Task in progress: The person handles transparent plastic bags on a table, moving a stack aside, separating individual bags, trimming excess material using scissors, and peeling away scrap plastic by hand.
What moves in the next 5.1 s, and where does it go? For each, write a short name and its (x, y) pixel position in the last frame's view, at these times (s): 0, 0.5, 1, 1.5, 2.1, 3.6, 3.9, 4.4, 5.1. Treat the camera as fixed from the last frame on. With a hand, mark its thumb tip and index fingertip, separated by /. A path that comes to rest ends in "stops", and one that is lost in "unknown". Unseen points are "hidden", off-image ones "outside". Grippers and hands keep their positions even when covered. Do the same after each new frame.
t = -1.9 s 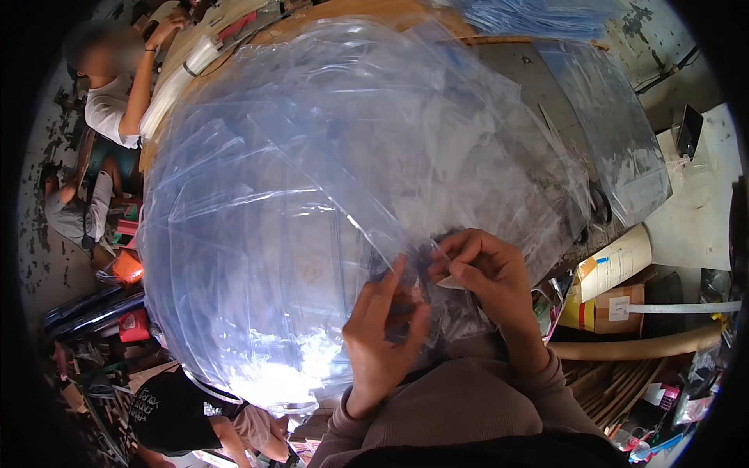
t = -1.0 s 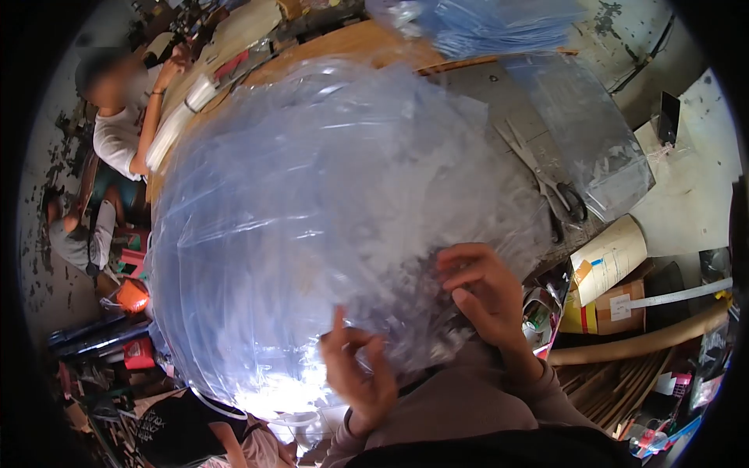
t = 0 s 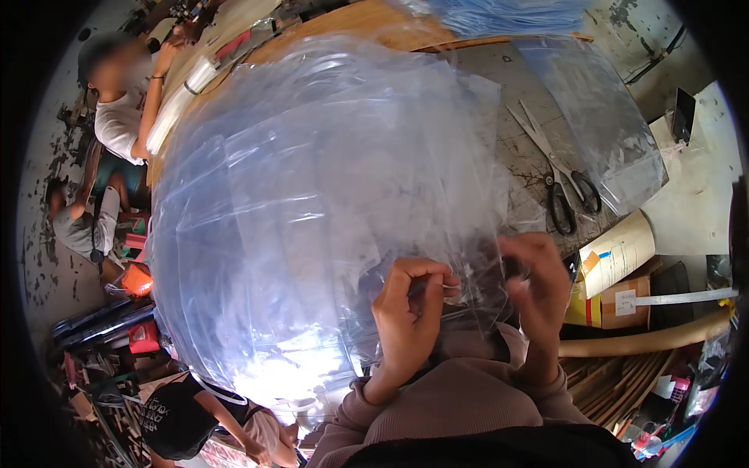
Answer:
clear plastic bag: (421, 193) (434, 188) (435, 177) (440, 174) (568, 151) (599, 123) stops
clear plastic bag: hidden hidden hidden hidden hidden (323, 231) (329, 247) (382, 205) (379, 188)
left hand: (434, 276)/(433, 266) (459, 281)/(456, 269) (446, 285)/(442, 278) (439, 288)/(434, 283) (486, 327)/(499, 305) (395, 329)/(426, 301) (465, 364)/(498, 345) (388, 333)/(409, 314) (429, 266)/(413, 238)
right hand: (502, 279)/(505, 241) (503, 267)/(504, 238) (488, 268)/(499, 239) (498, 273)/(505, 258) (648, 247)/(647, 233) (444, 285)/(420, 260) (456, 273)/(435, 258) (537, 261)/(529, 236) (433, 246)/(418, 240)

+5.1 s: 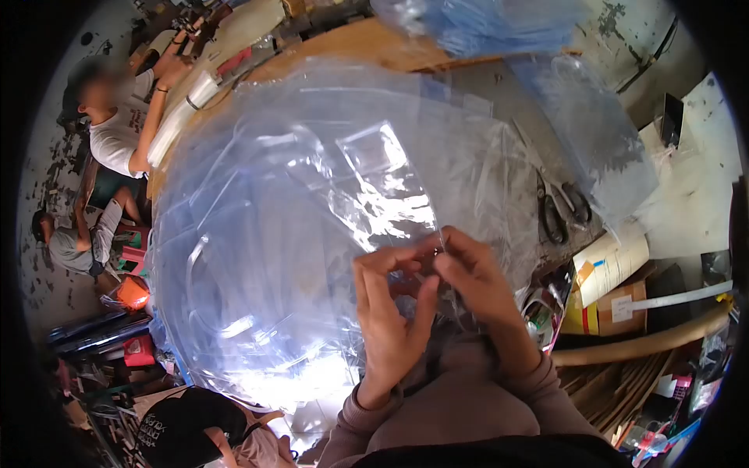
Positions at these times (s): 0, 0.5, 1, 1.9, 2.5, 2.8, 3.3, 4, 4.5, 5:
clear plastic bag: (380, 205) (390, 199) (391, 195) (387, 198) (390, 198) (401, 198) (410, 198) (406, 198) (406, 200) (362, 209)
left hand: (428, 278)/(413, 251) (443, 289)/(416, 260) (431, 289)/(424, 285) (443, 288)/(431, 284) (423, 284)/(420, 278) (409, 285)/(401, 283) (440, 289)/(395, 246) (431, 292)/(413, 282) (429, 290)/(413, 284) (390, 360)/(381, 365)
right hand: (433, 258)/(417, 253) (446, 250)/(435, 262) (448, 243)/(433, 261) (448, 249)/(438, 261) (441, 273)/(440, 267) (455, 298)/(456, 287) (465, 269)/(452, 275) (465, 266)/(452, 271) (460, 272)/(449, 275) (408, 356)/(391, 346)

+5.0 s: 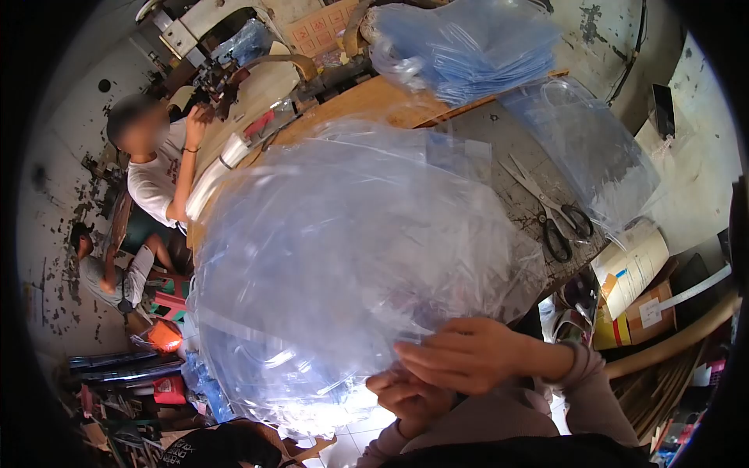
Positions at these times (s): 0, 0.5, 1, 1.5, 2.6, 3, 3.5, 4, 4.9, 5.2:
black-handled scissors: (547, 205) (547, 205) (547, 205) (547, 205) (547, 205) (547, 205) (550, 219) (511, 344) (501, 347) (504, 349)
clear plastic bag: (386, 252) (365, 268) (373, 262) (379, 277) (391, 285) (393, 291) (395, 291) (404, 295) (403, 287) (408, 290)
left hand: (418, 377)/(411, 382) (512, 403)/(537, 385) (422, 348)/(402, 324) (425, 400)/(425, 375) (462, 288)/(459, 285) (461, 288)/(462, 285) (454, 290)/(458, 285) (462, 316)/(469, 292) (463, 322)/(480, 296) (465, 322)/(487, 301)
right hand: (431, 366)/(416, 357) (486, 251)/(472, 241) (465, 274)/(467, 232) (449, 264)/(449, 254) (489, 318)/(482, 303) (495, 310)/(495, 305) (567, 249)/(570, 220) (519, 382)/(512, 361) (534, 380)/(504, 365) (553, 390)/(514, 375)

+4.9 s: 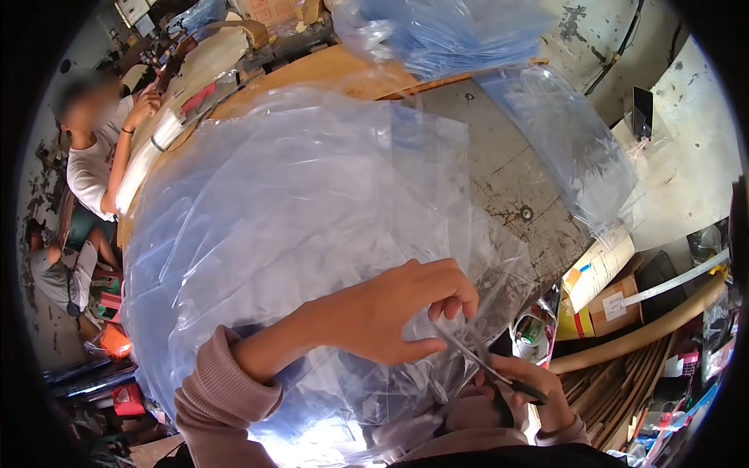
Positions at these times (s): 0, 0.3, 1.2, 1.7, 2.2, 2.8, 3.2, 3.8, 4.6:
black-handled scissors: (482, 364) (485, 365) (474, 357) (470, 353) (470, 353) (467, 348) (467, 346) (466, 342) (461, 341)
clear plastic bag: (363, 304) (368, 306) (377, 308) (382, 304) (378, 307) (376, 305) (369, 304) (369, 305) (354, 308)
left hand: (444, 347)/(468, 316) (444, 344)/(474, 320) (457, 337)/(477, 283) (455, 337)/(463, 249) (455, 336)/(463, 247) (446, 325)/(466, 243) (444, 325)/(462, 237) (449, 322)/(461, 230) (408, 297)/(406, 272)
right hand: (524, 401)/(483, 380) (545, 409)/(495, 390) (483, 414)/(475, 378) (480, 412)/(471, 380) (479, 411)/(469, 382) (473, 406)/(466, 375) (484, 409)/(470, 378) (476, 407)/(467, 371) (473, 410)/(471, 374)

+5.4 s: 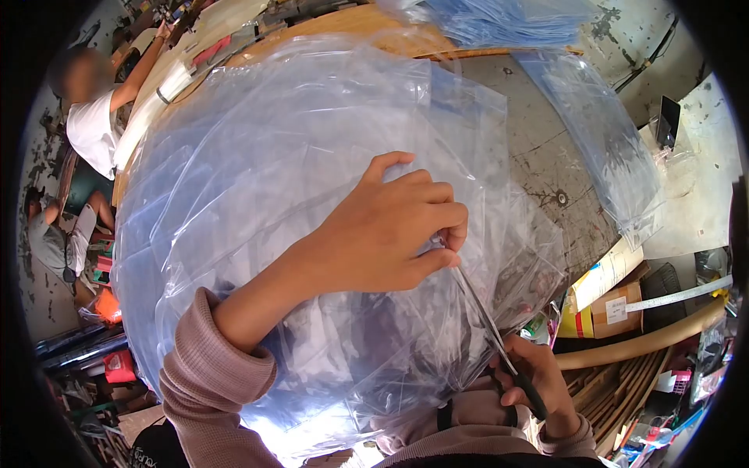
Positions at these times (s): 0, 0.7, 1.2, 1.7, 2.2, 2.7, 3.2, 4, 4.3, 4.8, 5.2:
right hand: (492, 407)/(494, 363) (492, 402)/(491, 361) (500, 403)/(493, 362) (487, 403)/(490, 357) (489, 404)/(491, 359) (487, 404)/(487, 360) (479, 401)/(486, 354) (479, 400)/(487, 351) (485, 398)/(486, 353) (479, 399)/(487, 352) (472, 394)/(484, 350)

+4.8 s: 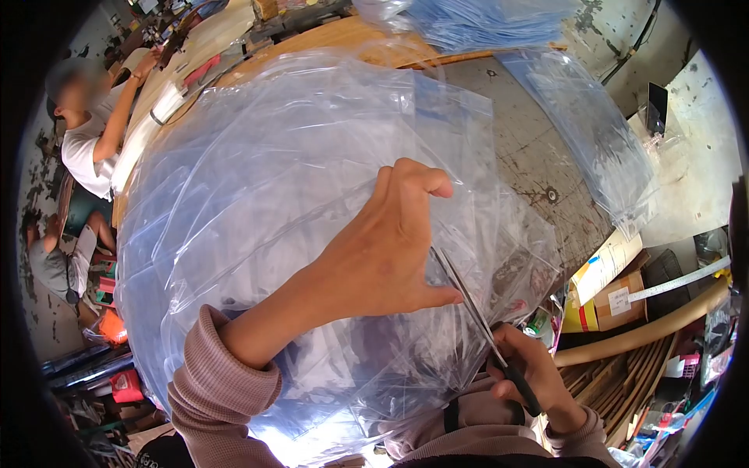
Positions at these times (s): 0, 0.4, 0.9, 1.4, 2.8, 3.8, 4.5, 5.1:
black-handled scissors: (480, 322) (478, 320) (478, 319) (530, 315) (534, 213) stops
clear plastic bag: (369, 292) (368, 292) (371, 290) (373, 287) (372, 252) (387, 259) (384, 271) (389, 258)
right hand: (480, 398)/(486, 352) (473, 394)/(483, 350) (476, 391)/(482, 349) (518, 379)/(519, 328) (480, 319)/(469, 300) (489, 339)/(491, 311) (486, 332)/(500, 300) (501, 333)/(510, 313)

